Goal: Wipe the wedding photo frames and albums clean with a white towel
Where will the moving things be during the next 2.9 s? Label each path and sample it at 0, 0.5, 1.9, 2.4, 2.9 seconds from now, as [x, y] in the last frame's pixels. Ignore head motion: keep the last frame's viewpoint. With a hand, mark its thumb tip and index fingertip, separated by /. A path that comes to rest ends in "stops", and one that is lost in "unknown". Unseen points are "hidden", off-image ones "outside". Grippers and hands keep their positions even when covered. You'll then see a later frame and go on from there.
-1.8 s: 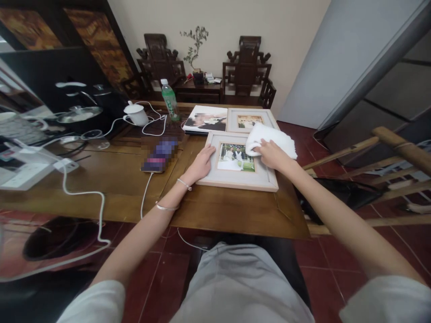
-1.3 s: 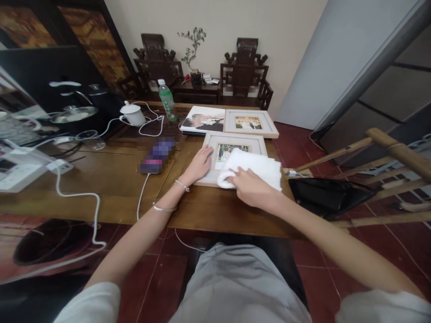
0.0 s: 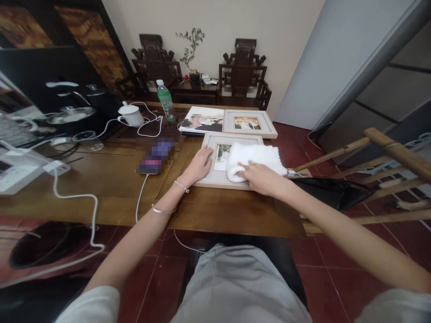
white towel: [255, 161] [255, 139] [251, 152] [247, 158] [245, 145]
right hand: [251, 176]/[236, 174] [251, 155]/[236, 146] [246, 167]/[233, 164] [244, 174]/[228, 169] [240, 160]/[227, 156]

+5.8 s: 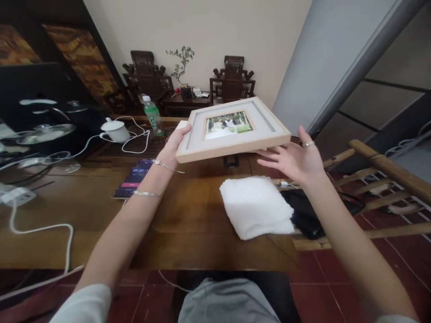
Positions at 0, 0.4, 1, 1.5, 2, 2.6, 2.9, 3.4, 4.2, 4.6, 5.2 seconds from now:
white towel: [256, 206] [256, 206] [256, 206] [256, 206] [254, 206] [255, 202] [257, 179] [316, 150] [243, 177] stops
light wooden frame with garden wedding photo: [230, 127] [244, 126] [238, 133] stops
white bride-and-groom portrait panel: [190, 135] [190, 135] [190, 135] [190, 135] [193, 134] [180, 128] [168, 126] [212, 172] [219, 178] stops
left hand: [193, 126]/[200, 129] [222, 127]/[219, 126] [218, 132]/[214, 132] unknown
right hand: [285, 134]/[264, 136] [273, 134]/[273, 131] [262, 140]/[263, 142] [267, 143]/[265, 138] [262, 235]/[251, 234] [248, 218]/[242, 221] [273, 197]/[262, 200] [313, 170]/[314, 163] [247, 195]/[231, 193] [243, 196]/[229, 191] [242, 196]/[232, 195]

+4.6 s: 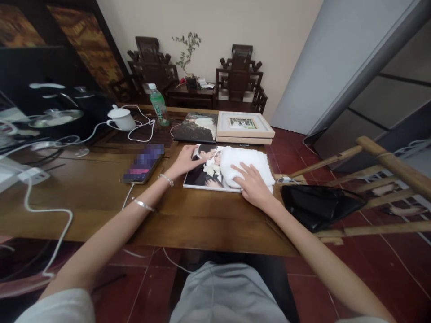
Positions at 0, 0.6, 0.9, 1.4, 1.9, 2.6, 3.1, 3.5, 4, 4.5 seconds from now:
white towel: [246, 168] [247, 170] [245, 170] [243, 170] [246, 157] [249, 153] [250, 175] [249, 155] [254, 177] [259, 182]
left hand: [207, 162]/[203, 151] [209, 168]/[210, 157] stops
right hand: [246, 187]/[232, 182] [245, 186]/[235, 186] [243, 188]/[234, 187] [244, 187]/[234, 186] [244, 175]/[232, 169] [250, 165]/[239, 161] [257, 193]/[241, 191] [255, 169]/[241, 167] [261, 192]/[245, 192] [267, 199]/[252, 200]

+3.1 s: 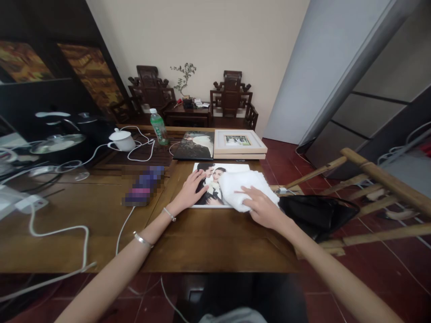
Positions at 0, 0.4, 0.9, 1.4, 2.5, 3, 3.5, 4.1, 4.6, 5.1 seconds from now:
white towel: [247, 189] [245, 168] [250, 188] [255, 195] [254, 199] [249, 185] [240, 181] [240, 176] [241, 169] [245, 196]
right hand: [255, 207]/[240, 206] [251, 184]/[239, 182] [259, 206]/[244, 207] [265, 213]/[251, 215] [267, 220]/[248, 222] [258, 204]/[242, 206] [246, 197]/[234, 197] [245, 193]/[231, 192] [245, 183]/[232, 182] [252, 215]/[235, 216]

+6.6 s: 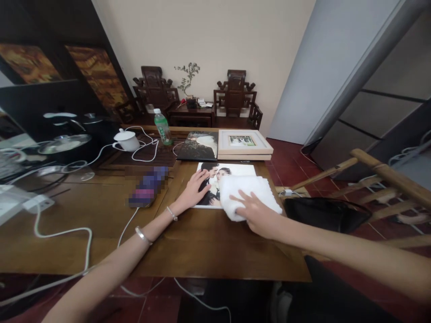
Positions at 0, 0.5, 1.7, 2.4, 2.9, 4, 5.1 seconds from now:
white towel: [248, 196] [239, 169] [237, 202] [219, 193] [231, 168] [251, 198] [256, 187]
left hand: [210, 185]/[211, 174] [208, 184]/[209, 173] [207, 183]/[211, 173] [196, 173]/[202, 166] [210, 185]/[212, 176] stops
right hand: [253, 215]/[236, 215] [240, 182]/[229, 182] [236, 227]/[220, 220] [218, 215]/[206, 216] [226, 180]/[218, 180] [259, 219]/[244, 220] [265, 207]/[253, 210]

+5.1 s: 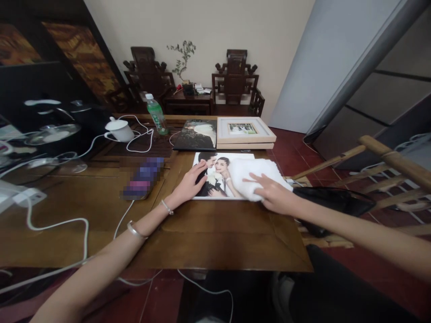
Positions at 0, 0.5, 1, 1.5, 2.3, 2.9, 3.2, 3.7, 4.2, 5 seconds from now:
white towel: [257, 178] [256, 168] [252, 172] [247, 159] [239, 159] [238, 189] [246, 159] [234, 191] [236, 157] [236, 162]
right hand: [266, 197]/[254, 200] [262, 186]/[249, 187] [259, 189]/[247, 190] [251, 175]/[240, 176] [239, 173]/[230, 173] [244, 208]/[227, 209] [248, 175]/[238, 174] [240, 215]/[223, 214] [235, 170]/[227, 170] [235, 177]/[226, 177]

